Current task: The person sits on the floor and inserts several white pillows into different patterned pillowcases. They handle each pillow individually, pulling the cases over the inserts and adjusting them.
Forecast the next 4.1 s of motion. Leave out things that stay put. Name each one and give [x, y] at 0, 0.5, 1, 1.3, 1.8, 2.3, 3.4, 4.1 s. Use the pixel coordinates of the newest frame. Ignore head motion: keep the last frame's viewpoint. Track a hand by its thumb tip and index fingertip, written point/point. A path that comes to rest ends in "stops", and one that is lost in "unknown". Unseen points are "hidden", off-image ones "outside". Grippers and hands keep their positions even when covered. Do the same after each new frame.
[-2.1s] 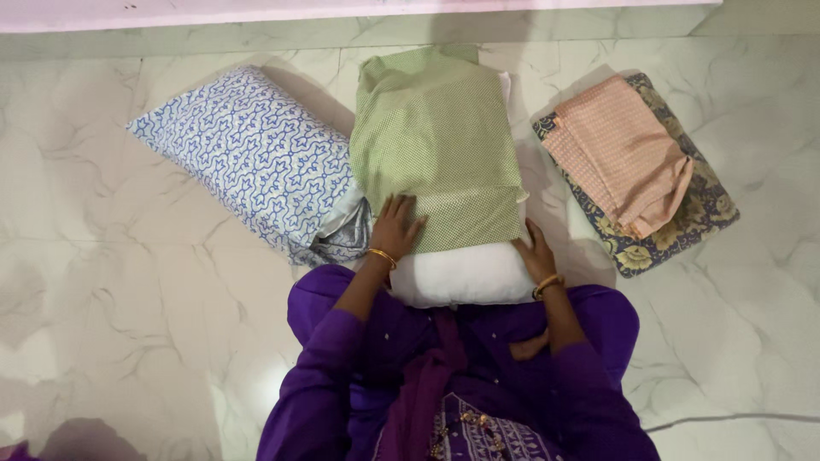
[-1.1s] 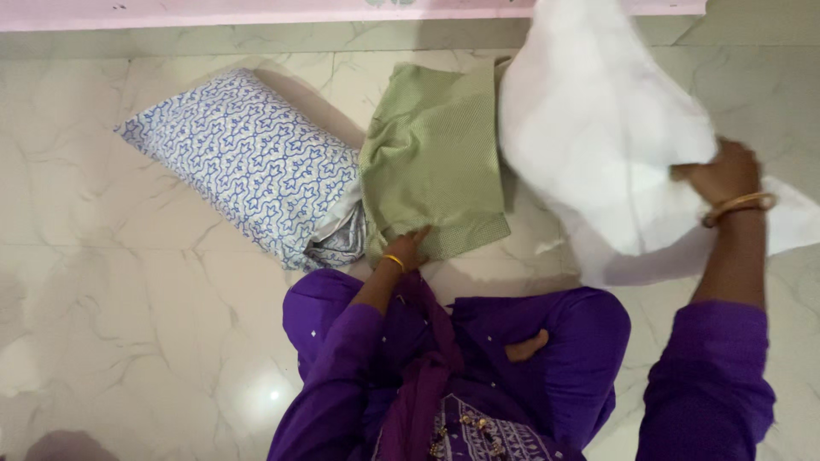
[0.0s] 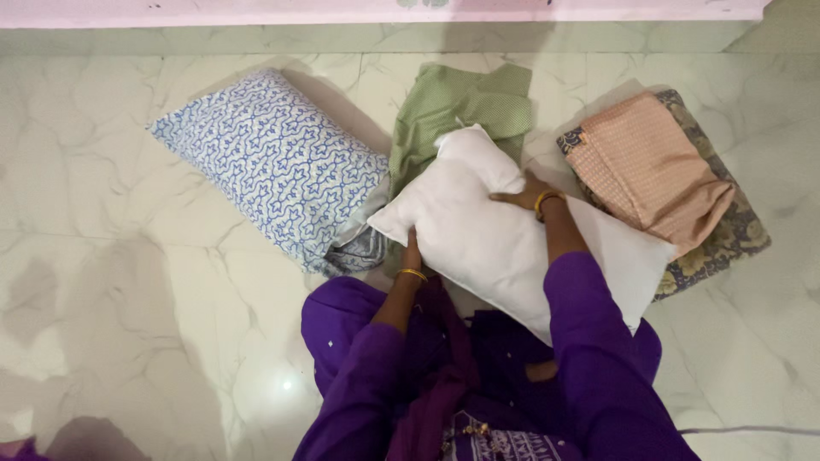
green checked pillowcase: [455, 118] [455, 118] [447, 162] [460, 143] [464, 147] [468, 159] [495, 199] [501, 173]
white pillow insert: [512, 237] [527, 252] [573, 237] [547, 289] [544, 292] [544, 289] [601, 274] [581, 273]
left hand: [416, 220]/[422, 218] [444, 228]/[444, 225] [425, 229]/[422, 216] [414, 225]/[413, 212] [413, 201]/[414, 197] [424, 220]/[424, 215] [518, 294]/[530, 276] [484, 311]/[486, 301]
right hand: [490, 192]/[518, 159] [455, 275]/[481, 206] [554, 233]/[580, 183] [522, 295]/[516, 255] [514, 292]/[506, 260] [518, 286]/[520, 253] [546, 196]/[554, 204] [556, 212]/[559, 202]

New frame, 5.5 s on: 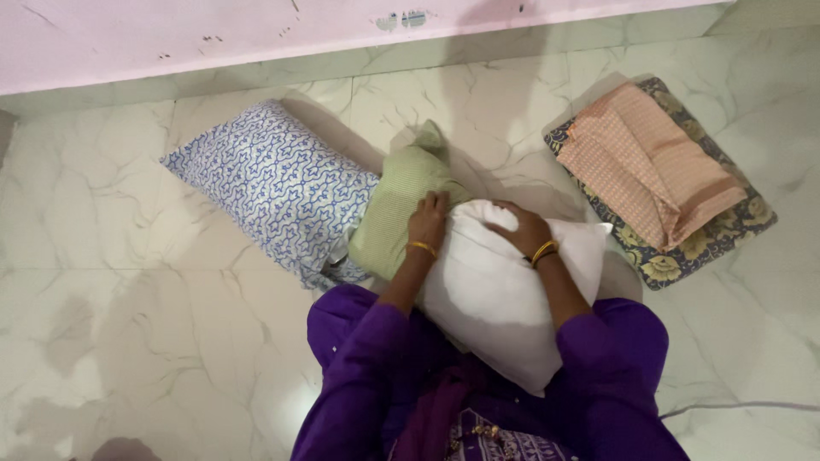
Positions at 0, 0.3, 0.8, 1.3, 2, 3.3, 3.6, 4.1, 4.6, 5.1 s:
green checked pillowcase: [404, 205] [400, 212] [439, 207] [491, 175] [452, 185] [435, 200] [443, 203] [437, 202] [417, 198] [419, 201]
white pillow insert: [502, 284] [504, 302] [517, 301] [515, 290] [561, 247] [542, 264] [536, 278] [537, 273] [492, 314] [492, 324]
left hand: [439, 212]/[442, 197] [461, 221]/[461, 212] [514, 266]/[528, 251] [440, 259]/[435, 245] [485, 299]/[490, 284] [460, 324]/[452, 319] [466, 331]/[463, 328] [474, 337]/[465, 333] [489, 260]/[491, 227] [482, 254]/[492, 231]
right hand: [487, 229]/[494, 205] [461, 273]/[465, 239] [484, 245]/[491, 224] [535, 214]/[547, 202] [466, 237]/[470, 218] [440, 277]/[436, 254] [508, 259]/[494, 245] [529, 229]/[544, 205] [494, 292]/[512, 244] [497, 319]/[502, 261]

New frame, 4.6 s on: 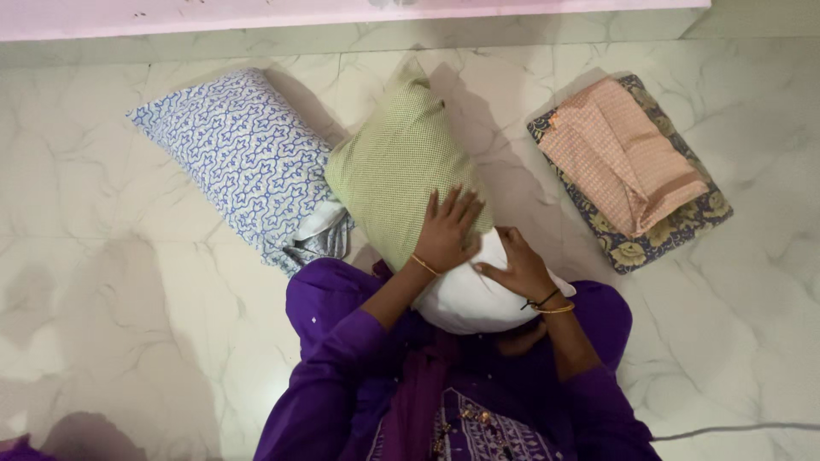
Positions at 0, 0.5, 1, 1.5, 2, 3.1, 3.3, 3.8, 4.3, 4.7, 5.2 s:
green checked pillowcase: [404, 173] [406, 177] [416, 183] [462, 187] [461, 156] [437, 177] [428, 167] [405, 164] [419, 168] [440, 158] [440, 161]
white pillow insert: [474, 288] [474, 298] [447, 314] [488, 297] [507, 252] [538, 242] [527, 254] [499, 261] [515, 242] [528, 225] [514, 228]
left hand: [473, 237]/[476, 204] [466, 231]/[476, 209] [511, 304]/[523, 295] [426, 270]/[402, 240] [432, 276]/[425, 271] [478, 320]/[460, 312] [501, 247]/[497, 208] [500, 221]/[502, 208] [548, 306]/[553, 307] [481, 271]/[485, 230] [430, 278]/[427, 268]
right hand: [477, 267]/[496, 222] [478, 293]/[485, 238] [470, 291]/[479, 261] [550, 262]/[532, 240] [500, 298]/[474, 280] [514, 241]/[505, 235] [497, 255]/[494, 248] [481, 268]/[486, 256] [489, 269]/[505, 249] [511, 243]/[547, 222] [458, 251]/[488, 235]

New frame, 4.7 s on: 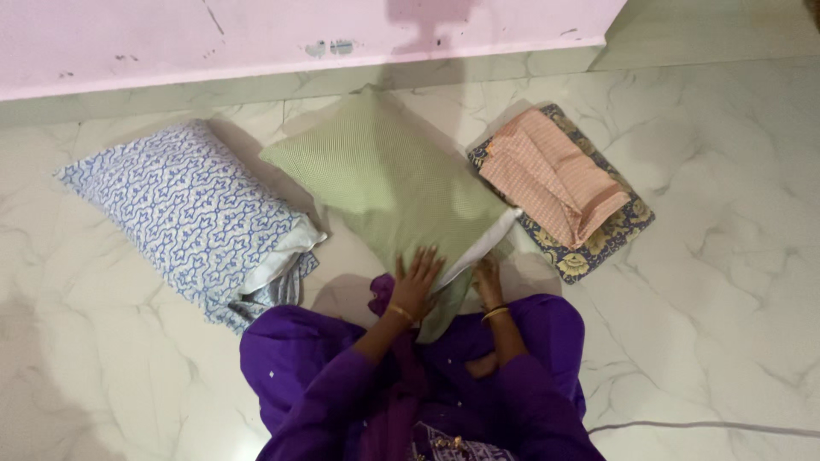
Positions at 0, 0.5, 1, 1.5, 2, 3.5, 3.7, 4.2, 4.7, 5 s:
green checked pillowcase: [391, 190] [393, 191] [372, 202] [381, 208] [385, 212] [380, 208] [375, 203] [368, 166] [291, 131] [243, 140]
white pillow insert: [480, 247] [470, 250] [469, 236] [475, 244] [471, 267] [456, 286] [450, 277] [458, 214] [391, 137] [346, 150]
dark floral flat cushion: [573, 210] [573, 210] [573, 210] [573, 210] [573, 210] [573, 210] [573, 210] [573, 210] [573, 210] [572, 186]
left hand: [441, 296]/[440, 255] [392, 308]/[388, 298] [426, 325]/[426, 318] [436, 332]/[424, 337] [474, 255]/[480, 240] [397, 292]/[390, 288] [418, 301]/[397, 259] [413, 260]/[422, 226] [325, 203]/[326, 179] [303, 231]/[275, 191]
right hand: [467, 265]/[497, 243] [417, 278]/[445, 260] [461, 252]/[467, 231] [519, 217]/[509, 206] [495, 252]/[511, 239] [437, 312]/[441, 265] [428, 302]/[426, 263] [484, 252]/[480, 227] [540, 239]/[555, 203] [547, 236]/[556, 200]

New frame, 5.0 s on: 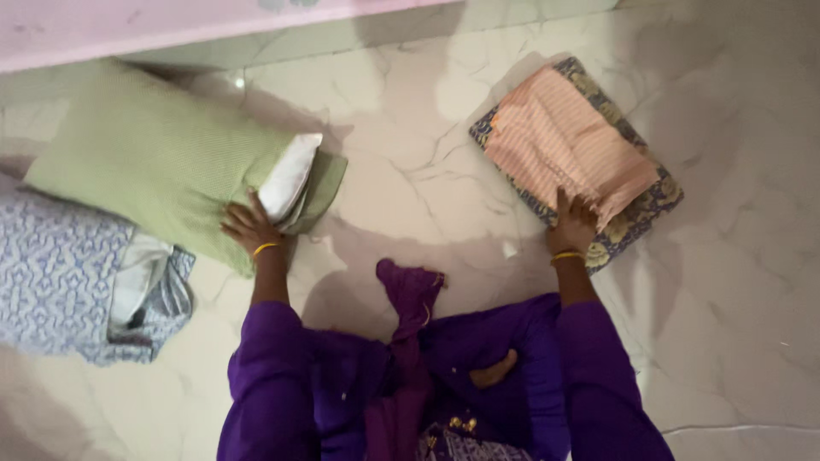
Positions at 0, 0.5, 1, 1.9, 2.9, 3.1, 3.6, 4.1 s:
green checked pillowcase: [173, 160] [157, 207] stops
white pillow insert: [290, 175] [253, 250] stops
peach striped pillowcase: [568, 147] [533, 175] [431, 199] [457, 254] [450, 293] [494, 242] [426, 265] [402, 136]
dark floral flat cushion: [583, 173] [562, 207] [469, 232] [443, 438] stops
left hand: [287, 230]/[251, 189] [435, 348]/[437, 307] [386, 411]/[390, 395] [404, 293]/[399, 265] [448, 273]/[430, 224] [397, 249]/[389, 219] [204, 222]/[196, 198] [273, 81]/[215, 40]
right hand: [554, 226]/[564, 186] [529, 253]/[525, 218] [463, 260]/[434, 240] [421, 286]/[420, 272] [453, 224]/[458, 224] [597, 180]/[606, 170] [668, 177]/[669, 156] [471, 24]/[478, 3]

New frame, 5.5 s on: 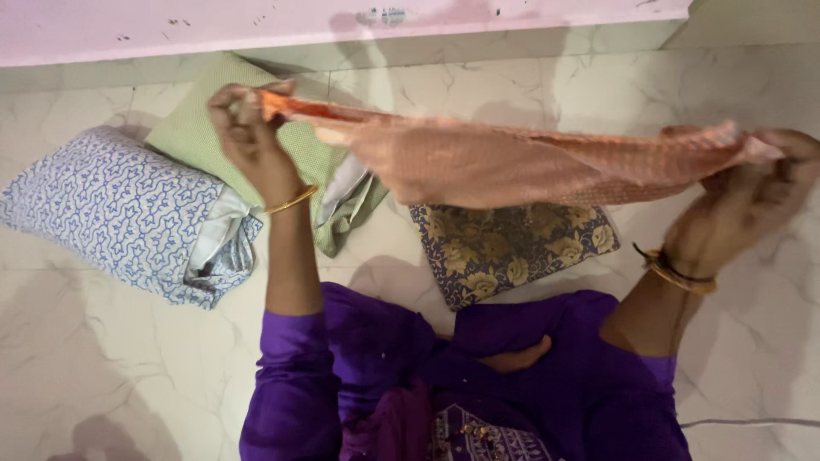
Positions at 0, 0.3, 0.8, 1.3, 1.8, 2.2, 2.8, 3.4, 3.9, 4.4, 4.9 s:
peach striped pillowcase: [512, 160] [482, 157] [512, 102] [473, 152] [460, 157] [461, 150] [454, 150] [451, 131] [454, 133] [463, 152] [448, 152]
dark floral flat cushion: [515, 241] [515, 241] [515, 241] [540, 237] [541, 237] [634, 177] [666, 182] [564, 255] [572, 244] [579, 234] [535, 218]
left hand: [254, 93]/[250, 91] [288, 74]/[285, 76] [250, 129]/[223, 99] [435, 242]/[435, 232] [435, 239]/[430, 237] [422, 225]/[423, 231] [430, 225]/[426, 235] [435, 215]/[432, 220] [457, 234]/[452, 234] [488, 264]/[485, 267] [476, 268]/[470, 259]
right hand: [744, 147]/[741, 142] [623, 95]/[624, 93] [720, 101]/[710, 83] [555, 236]/[597, 236] [542, 227]/[538, 229] [640, 194]/[649, 194] [714, 223]/[708, 204] [637, 260]/[627, 247] [618, 254]/[607, 245] [583, 257]/[565, 247] [488, 259]/[477, 255]

